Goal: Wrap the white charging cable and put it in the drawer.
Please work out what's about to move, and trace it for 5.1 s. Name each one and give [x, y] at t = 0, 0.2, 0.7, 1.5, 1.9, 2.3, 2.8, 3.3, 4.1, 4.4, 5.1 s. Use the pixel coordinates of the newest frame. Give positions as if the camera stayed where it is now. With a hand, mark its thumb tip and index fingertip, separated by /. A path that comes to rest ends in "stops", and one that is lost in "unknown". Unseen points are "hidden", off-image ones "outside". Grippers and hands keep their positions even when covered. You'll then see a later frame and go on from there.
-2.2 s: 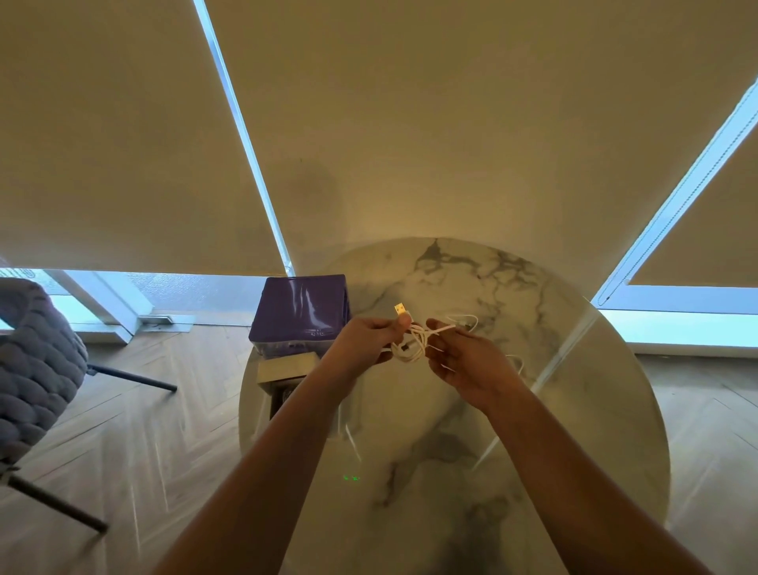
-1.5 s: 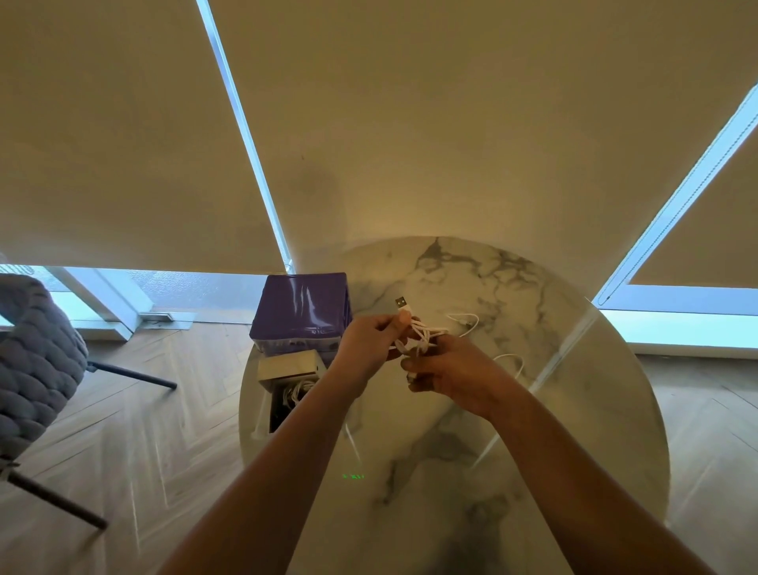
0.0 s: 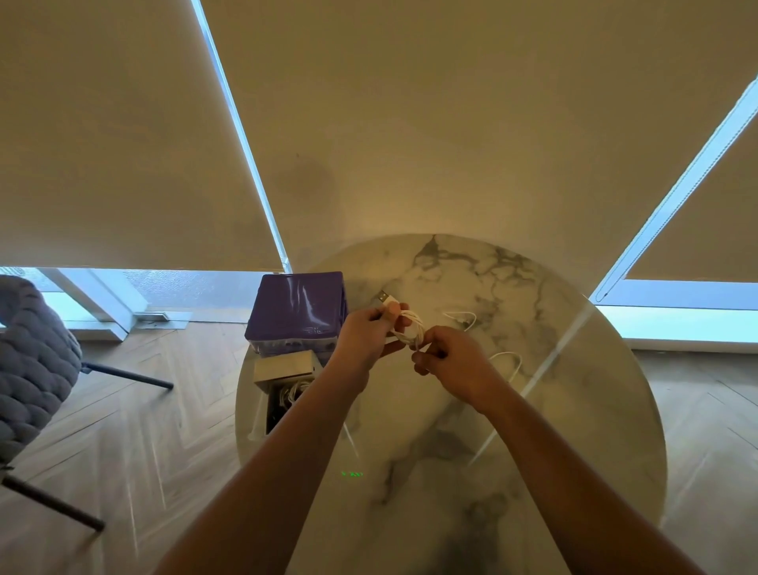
white charging cable: [410, 328] [410, 334] [405, 322] [406, 317] [411, 318] [410, 322] [421, 322] [419, 319] [418, 309] [418, 314] [407, 323]
left hand: [395, 302]/[410, 310] [407, 312]/[416, 321] [404, 306]/[406, 312] [394, 306]/[395, 304] [399, 313]/[403, 315] [395, 322]/[399, 320] [406, 321]/[409, 323] [405, 319]/[408, 319] [405, 309]/[404, 308] [402, 307]/[409, 309] [399, 293]/[409, 310]
right hand: [415, 354]/[415, 349] [427, 351]/[425, 350] [423, 329]/[423, 339] [420, 333]/[423, 332] [430, 328]/[425, 336] [429, 325]/[418, 321] [434, 316]/[422, 307] [436, 311]/[421, 300] [419, 318]/[409, 305] [409, 324]/[406, 311] [403, 349]/[407, 335]

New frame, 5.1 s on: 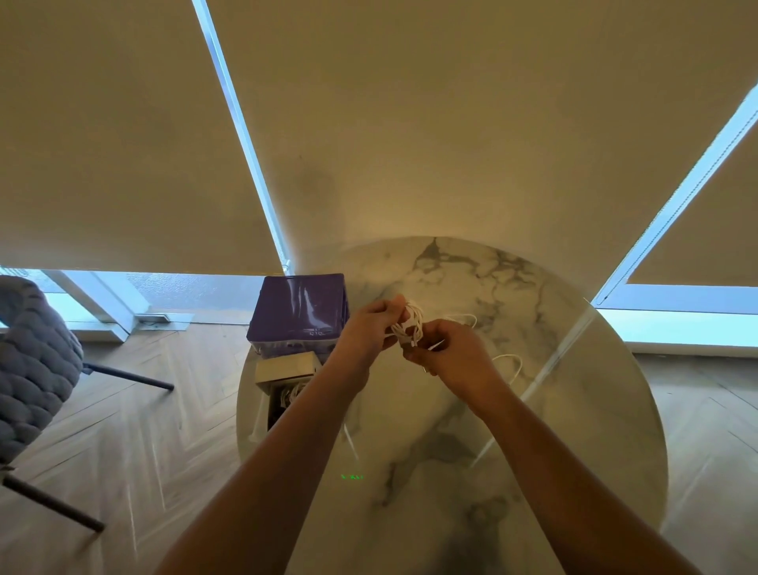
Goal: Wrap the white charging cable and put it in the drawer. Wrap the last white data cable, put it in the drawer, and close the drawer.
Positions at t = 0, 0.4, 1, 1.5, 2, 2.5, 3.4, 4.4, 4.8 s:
white charging cable: [409, 325] [404, 323] [383, 343] [333, 393] [289, 398] stops
white data cable: [474, 322] [474, 322] [474, 322] [474, 322] [474, 322] [474, 322] [474, 322] [468, 336] [470, 344]
left hand: [400, 295]/[410, 312] [396, 294]/[405, 306] [375, 319]/[385, 334] [323, 386]/[328, 385] [269, 405]/[271, 400] [272, 421]/[263, 401] [278, 410]/[267, 397] [430, 377]/[433, 371] [435, 377]/[443, 368]
right hand: [404, 351]/[409, 337] [403, 340]/[400, 329] [382, 363]/[389, 357] [341, 401]/[344, 397] [299, 399]/[302, 394] [295, 386]/[300, 386] [328, 399]/[323, 389] [472, 370]/[475, 353] [471, 385]/[474, 389]

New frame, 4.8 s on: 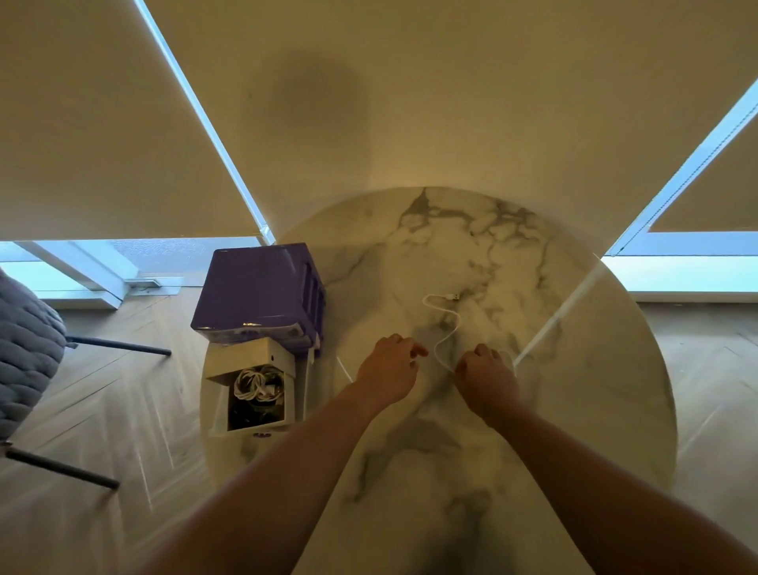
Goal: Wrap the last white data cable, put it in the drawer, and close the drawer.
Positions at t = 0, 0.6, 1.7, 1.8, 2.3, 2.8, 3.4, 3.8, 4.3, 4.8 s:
white data cable: [444, 338] [442, 316] [390, 310] [387, 302] [356, 323] [369, 317] [342, 302] [326, 310] [373, 336] [371, 334]
left hand: [414, 360]/[425, 348] [406, 339]/[402, 344] [356, 297]/[360, 349] [353, 299]/[372, 331] [329, 292]/[353, 281] [351, 317]/[377, 341] [306, 289]/[336, 282] [314, 285]/[335, 267] [357, 324]/[386, 349] [356, 311]/[364, 344]
right hand: [458, 366]/[461, 368] [486, 316]/[484, 319] [416, 314]/[408, 320] [412, 316]/[403, 313] [386, 342]/[405, 367] [394, 303]/[382, 304] [394, 330]/[395, 329] [356, 367]/[370, 380] [402, 323]/[392, 328] [382, 333]/[374, 319]

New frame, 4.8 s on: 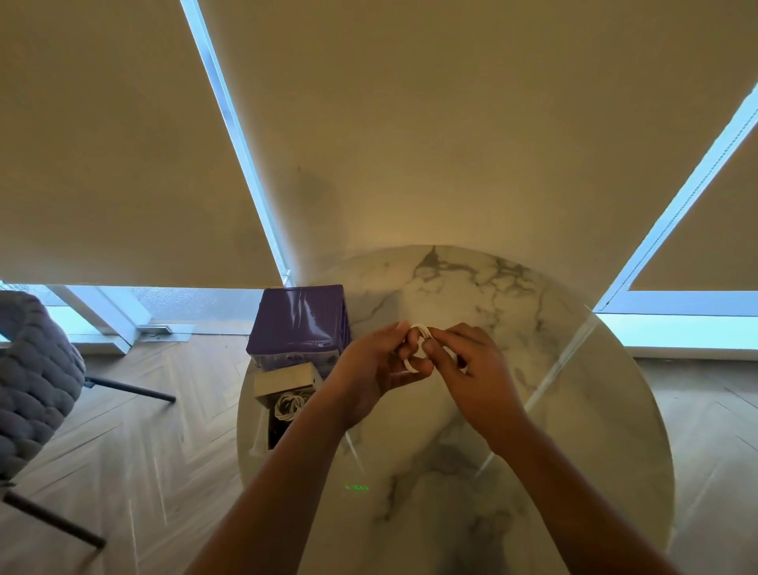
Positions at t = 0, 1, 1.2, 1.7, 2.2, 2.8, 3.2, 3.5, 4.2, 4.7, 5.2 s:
white data cable: [419, 344] [418, 335] [419, 340] [425, 340] [409, 322] [416, 341] [425, 346] [422, 342] [403, 324] [406, 320] [416, 333]
left hand: [409, 324]/[418, 347] [414, 332]/[423, 319] [417, 331]/[421, 322] [418, 335]/[423, 339] [397, 314]/[404, 314] [401, 333]/[410, 333] [412, 336]/[419, 334] [409, 328]/[416, 327] [390, 305]/[398, 307] [392, 307]/[402, 304] [420, 331]/[421, 314]
right hand: [428, 342]/[419, 334] [429, 333]/[426, 341] [429, 335]/[423, 341] [438, 329]/[432, 330] [431, 353]/[424, 335] [461, 322]/[446, 321] [449, 327]/[427, 326] [424, 350]/[411, 335] [419, 399]/[418, 387] [427, 341]/[417, 333] [440, 321]/[431, 319]

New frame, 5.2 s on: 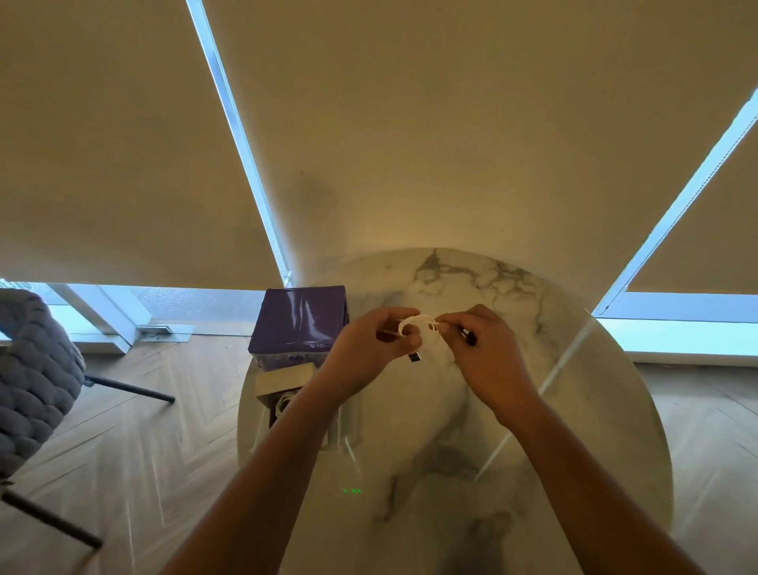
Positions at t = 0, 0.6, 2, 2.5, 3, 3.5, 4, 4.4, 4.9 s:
white data cable: [418, 333] [410, 338] [409, 335] [415, 337] [413, 338] [408, 337] [412, 348] [416, 345] [421, 337]
left hand: [422, 332]/[423, 314] [409, 317]/[413, 309] [400, 309]/[400, 299] [400, 323]/[420, 319] [410, 314]/[413, 327] [412, 306]/[416, 328] [412, 323]/[415, 331] [408, 324]/[415, 326] [408, 316]/[416, 316]
right hand: [442, 322]/[433, 320] [436, 340]/[430, 338] [417, 391]/[416, 369] [425, 346]/[422, 366] [437, 340]/[421, 349] [433, 327]/[430, 320] [439, 334]/[426, 327] [434, 334]/[424, 326] [411, 347]/[415, 330]

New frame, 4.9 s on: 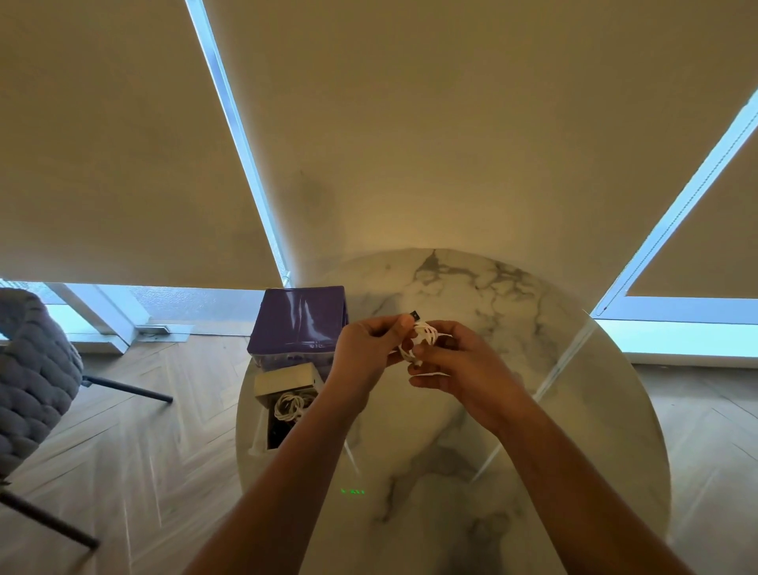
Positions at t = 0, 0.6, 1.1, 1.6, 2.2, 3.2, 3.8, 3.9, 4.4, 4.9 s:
white data cable: [420, 338] [417, 342] [414, 333] [413, 336] [415, 339] [403, 340] [364, 371] [355, 386] [305, 420] [294, 425]
left hand: [408, 316]/[416, 317] [406, 316]/[415, 313] [418, 316]/[426, 329] [413, 310]/[423, 326] [411, 324]/[417, 318] [391, 338]/[400, 329] [355, 378]/[357, 366] [348, 394]/[347, 382] [284, 419]/[283, 415] [284, 440]/[264, 423]
right hand: [411, 347]/[415, 330] [417, 351]/[417, 336] [415, 346]/[417, 344] [422, 341]/[423, 336] [429, 342]/[426, 331] [419, 349]/[416, 331] [380, 373]/[377, 357] [371, 386]/[369, 373] [315, 417]/[320, 413] [301, 420]/[306, 412]

